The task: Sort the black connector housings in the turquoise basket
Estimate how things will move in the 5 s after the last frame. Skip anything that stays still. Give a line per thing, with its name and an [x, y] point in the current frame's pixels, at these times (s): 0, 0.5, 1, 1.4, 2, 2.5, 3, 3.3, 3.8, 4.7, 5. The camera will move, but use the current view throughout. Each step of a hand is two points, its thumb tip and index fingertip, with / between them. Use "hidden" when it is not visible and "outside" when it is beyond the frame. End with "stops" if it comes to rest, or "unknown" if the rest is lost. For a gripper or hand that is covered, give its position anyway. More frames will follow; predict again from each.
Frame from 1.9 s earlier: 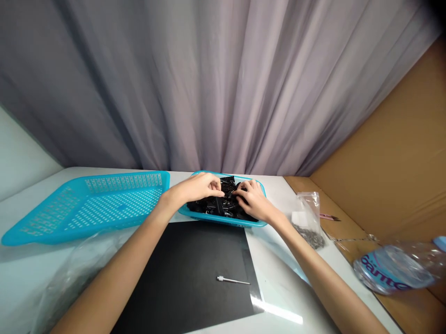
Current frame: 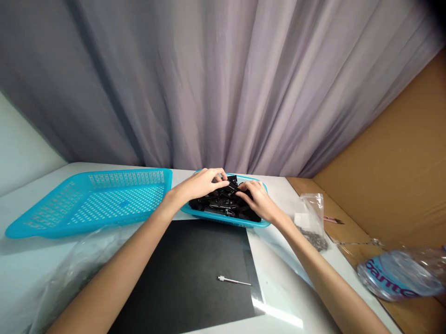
black connector housing: [237, 189] [236, 190] [237, 190] [221, 180] [221, 186] [221, 187] [220, 188] [220, 189] [219, 189] hidden hidden
left hand: [230, 183]/[227, 182] [231, 191]/[233, 186] [240, 196]/[239, 193] [232, 189]/[227, 183] [229, 188]/[228, 178] [227, 187]/[225, 177] [226, 188]/[225, 180] [226, 189]/[224, 180] [225, 189]/[223, 181] [236, 192]/[237, 186] [235, 189]/[237, 185]
right hand: [238, 193]/[238, 192] [240, 192]/[239, 185] [243, 192]/[240, 182] [240, 193]/[238, 193] [239, 196]/[238, 194] [241, 200]/[234, 197] [241, 202]/[236, 197] [241, 202]/[234, 195] [240, 198]/[239, 193] [245, 190]/[244, 183] [245, 191]/[245, 183]

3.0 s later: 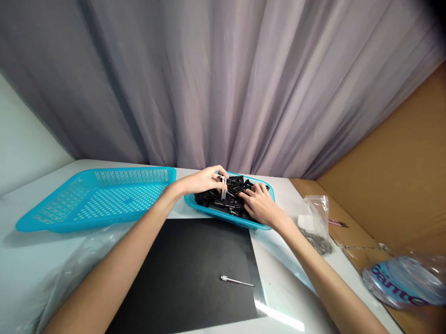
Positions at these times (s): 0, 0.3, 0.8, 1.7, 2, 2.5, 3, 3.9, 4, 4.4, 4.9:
black connector housing: hidden hidden [246, 194] [244, 186] [243, 186] [243, 186] [238, 184] [234, 184] [233, 185] [234, 187] hidden
left hand: [230, 187]/[229, 179] [230, 188]/[228, 179] [229, 189]/[227, 180] [239, 191]/[241, 185] [239, 188]/[241, 185] [242, 188]/[244, 184] [242, 188]/[241, 181] [238, 187]/[236, 183] [236, 187]/[235, 184] [234, 190]/[234, 186] [245, 195]/[245, 177]
right hand: [245, 202]/[240, 196] [244, 202]/[237, 195] [243, 197]/[243, 192] [249, 189]/[248, 182] [249, 190]/[249, 182] [249, 191]/[249, 182] [245, 194]/[244, 191] [244, 196]/[242, 196] [245, 196]/[243, 196] [251, 189]/[249, 188] [263, 178]/[257, 178]

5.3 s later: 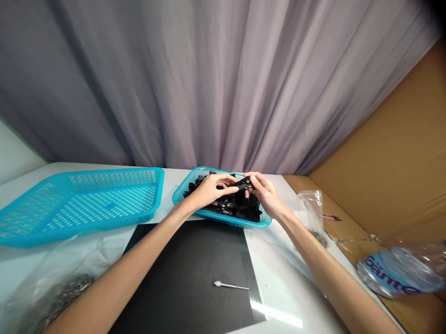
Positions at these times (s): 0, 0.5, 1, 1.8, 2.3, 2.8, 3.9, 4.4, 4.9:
left hand: [240, 190]/[240, 183] [237, 184]/[239, 183] [237, 182]/[239, 181] [234, 184]/[234, 177] [237, 187]/[233, 176] [236, 186]/[233, 173] [236, 187]/[236, 175] [236, 186]/[235, 176] [235, 186]/[239, 176]

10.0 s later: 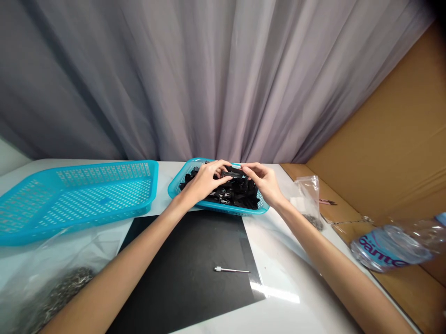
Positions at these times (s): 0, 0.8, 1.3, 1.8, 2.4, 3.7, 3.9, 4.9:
left hand: [232, 177]/[233, 167] [233, 178]/[234, 164] [234, 180]/[234, 165] [230, 176]/[232, 167] [228, 181]/[222, 177] [223, 163]/[222, 165] [225, 164]/[224, 166] [221, 171]/[224, 168]
right hand: [244, 168]/[240, 168] [245, 167]/[240, 165] [247, 166]/[240, 165] [246, 167]/[243, 168] [244, 170]/[240, 173] [245, 170]/[240, 167] [245, 173]/[238, 168] [235, 186]/[227, 185]

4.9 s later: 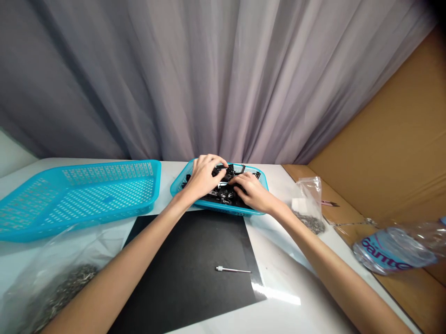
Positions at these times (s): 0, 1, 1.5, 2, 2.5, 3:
left hand: [223, 171]/[226, 168] [220, 182]/[222, 177] [219, 176]/[216, 176] [217, 177]/[213, 177] [233, 186]/[236, 168] [239, 188]/[243, 170]
right hand: [237, 186]/[229, 185] [240, 183]/[230, 176] [231, 190]/[224, 192] [231, 192]/[225, 194] [238, 180]/[239, 172] [244, 175]/[242, 162]

